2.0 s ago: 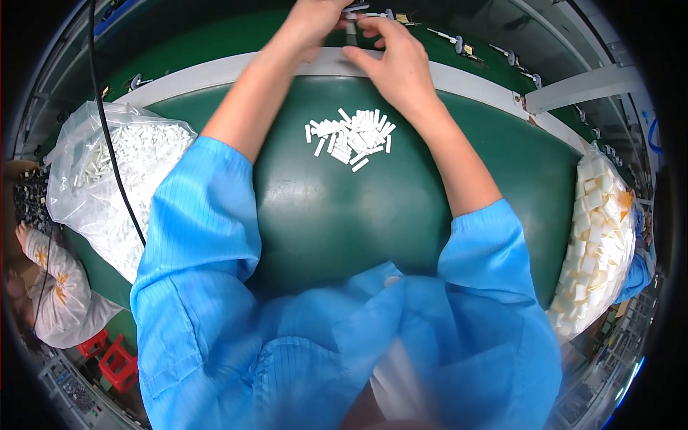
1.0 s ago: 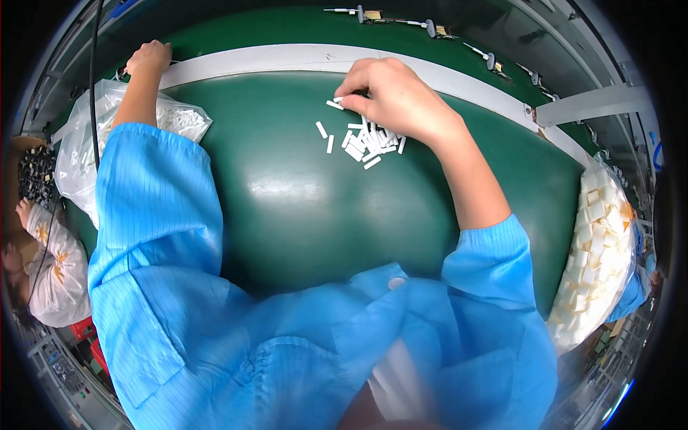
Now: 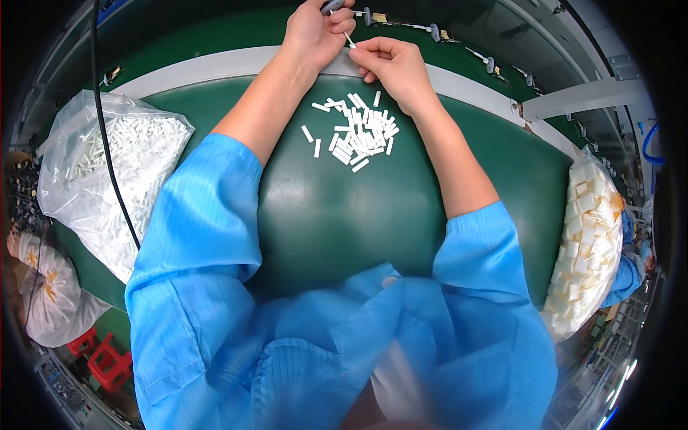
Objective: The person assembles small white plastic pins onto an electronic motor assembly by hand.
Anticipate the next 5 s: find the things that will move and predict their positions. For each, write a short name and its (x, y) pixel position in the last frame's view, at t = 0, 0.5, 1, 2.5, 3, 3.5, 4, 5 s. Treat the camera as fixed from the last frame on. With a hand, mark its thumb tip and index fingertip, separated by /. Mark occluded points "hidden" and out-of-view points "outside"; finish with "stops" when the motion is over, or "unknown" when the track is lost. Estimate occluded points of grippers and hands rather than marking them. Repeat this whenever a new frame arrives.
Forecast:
small motor assembly with shaft: (333, 5) (334, 8) (356, 14) (371, 13) stops
small motor assembly with shaft: (111, 76) (111, 76) (111, 76) (141, 59) (351, 7) (340, 7) (364, 9) (362, 18)
small white plastic pin: (353, 45) (350, 44) (370, 31) hidden hidden hidden hidden hidden
small white plastic pin: hidden hidden hidden (340, 54) (355, 46) (353, 49) (371, 27) (369, 29)
left hand: outside outside/(340, 1) (350, 9)/(367, 8) (153, 47)/(153, 41) outside outside (354, 2)/(363, 1) (347, 9)/(360, 7)
right hand: (350, 55)/(351, 53) (351, 54)/(351, 53) (368, 39)/(373, 32) (354, 56)/(352, 49) (354, 55)/(355, 54) (348, 56)/(350, 56) (373, 36)/(373, 34) (370, 39)/(376, 34)

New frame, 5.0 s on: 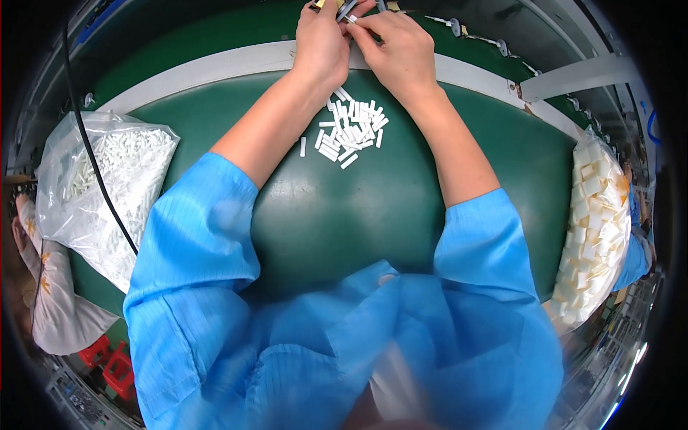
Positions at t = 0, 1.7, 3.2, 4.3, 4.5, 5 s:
small motor assembly with shaft: (338, 8) (450, 24) stops
small white plastic pin: hidden hidden hidden hidden (396, 93) (378, 72)
pile of white plastic pins: (351, 127) (345, 125) (344, 112) (351, 118) (345, 116) (345, 116)
left hand: outside (351, 161)/(333, 84) (344, 89)/(337, 57) (345, 92)/(344, 67) (344, 92)/(344, 70) (340, 77)/(339, 55)
right hand: (353, 28)/(359, 22) (359, 80)/(359, 57) (395, 101)/(393, 95) (395, 91)/(390, 79) (405, 95)/(399, 85) (407, 96)/(409, 91)

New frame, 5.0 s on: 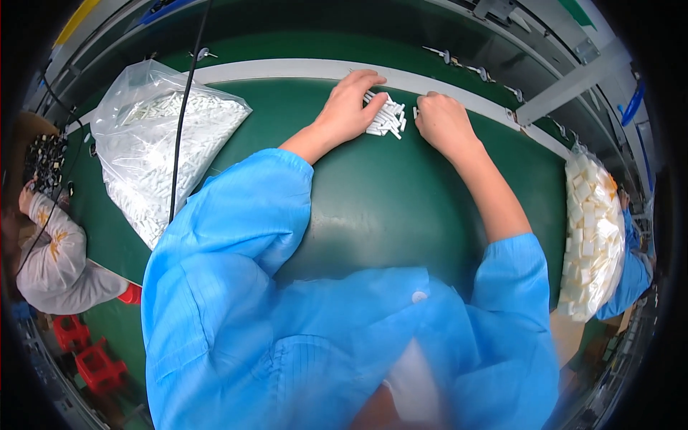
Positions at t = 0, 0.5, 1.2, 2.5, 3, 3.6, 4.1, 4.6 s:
small motor assembly with shaft: (202, 54) (276, 31) (416, 27) (403, 28) (416, 30) (420, 37) (426, 44) (420, 36)
small white plastic pin: (404, 95) (391, 81) (391, 76) (378, 66) (388, 50) (393, 51) (392, 54) (387, 50)
left hand: (380, 92)/(380, 77) (221, 44)/(203, 45) (383, 23)/(388, 27) (363, 18)/(376, 23) (375, 30)/(384, 29) (377, 31)/(390, 33) (379, 35)/(393, 37) (375, 30)/(390, 33)
right hand: (426, 114)/(427, 111) (391, 86)/(389, 81) (393, 79)/(393, 76) (381, 71)/(380, 74) (395, 55)/(395, 55) (394, 61)/(399, 59) (392, 58)/(393, 60) (396, 53)/(403, 51)

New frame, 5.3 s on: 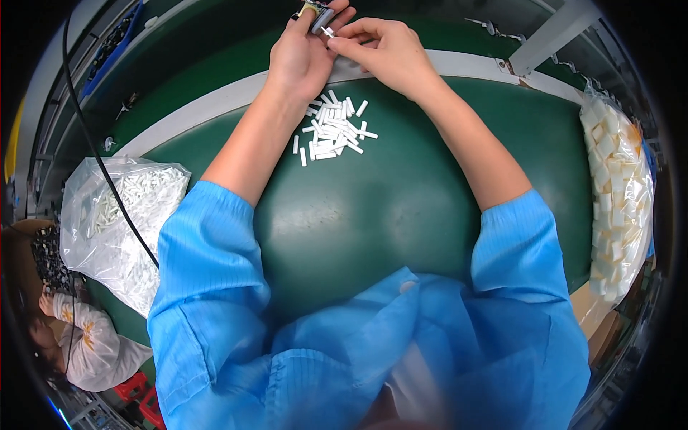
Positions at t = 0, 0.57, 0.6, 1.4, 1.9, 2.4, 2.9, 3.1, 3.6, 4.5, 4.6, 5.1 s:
small motor assembly with shaft: (317, 15) (330, 27) (331, 28) (294, 26) (310, 32) stops
small motor assembly with shaft: (128, 103) (128, 103) (128, 103) (128, 103) (160, 62) (200, 24) (279, 22) (279, 23) (270, 24) (293, 16) (289, 17) (299, 28)
small white plastic pin: (329, 33) (343, 33) (344, 34) (328, 29) (317, 26) stops
small white plastic pin: (361, 109) (361, 109) (361, 109) (345, 97) (351, 86) (313, 47) (327, 39) (329, 33) (307, 53) (294, 43) (292, 41) (282, 34)
left hand: (306, 8)/(328, 4) (321, 16)/(341, 14) (321, 16)/(342, 14) (310, 15)/(315, 13) (157, 70)/(151, 54) (210, 25)/(206, 22) (280, 13)/(288, 12) (276, 10)/(285, 10) (270, 4)/(282, 3) outside (292, 6)/(291, 8) (160, 73)/(144, 78)
right hand: (338, 47)/(345, 43) (340, 41)/(340, 43) (339, 40)/(340, 43) (365, 93)/(369, 86) (363, 84)/(361, 78) (320, 53)/(323, 48) (330, 45)/(333, 37) (332, 37)/(337, 30) (308, 60)/(315, 58) (328, 55)/(343, 49) (327, 84)/(352, 81) (333, 94)/(349, 92)

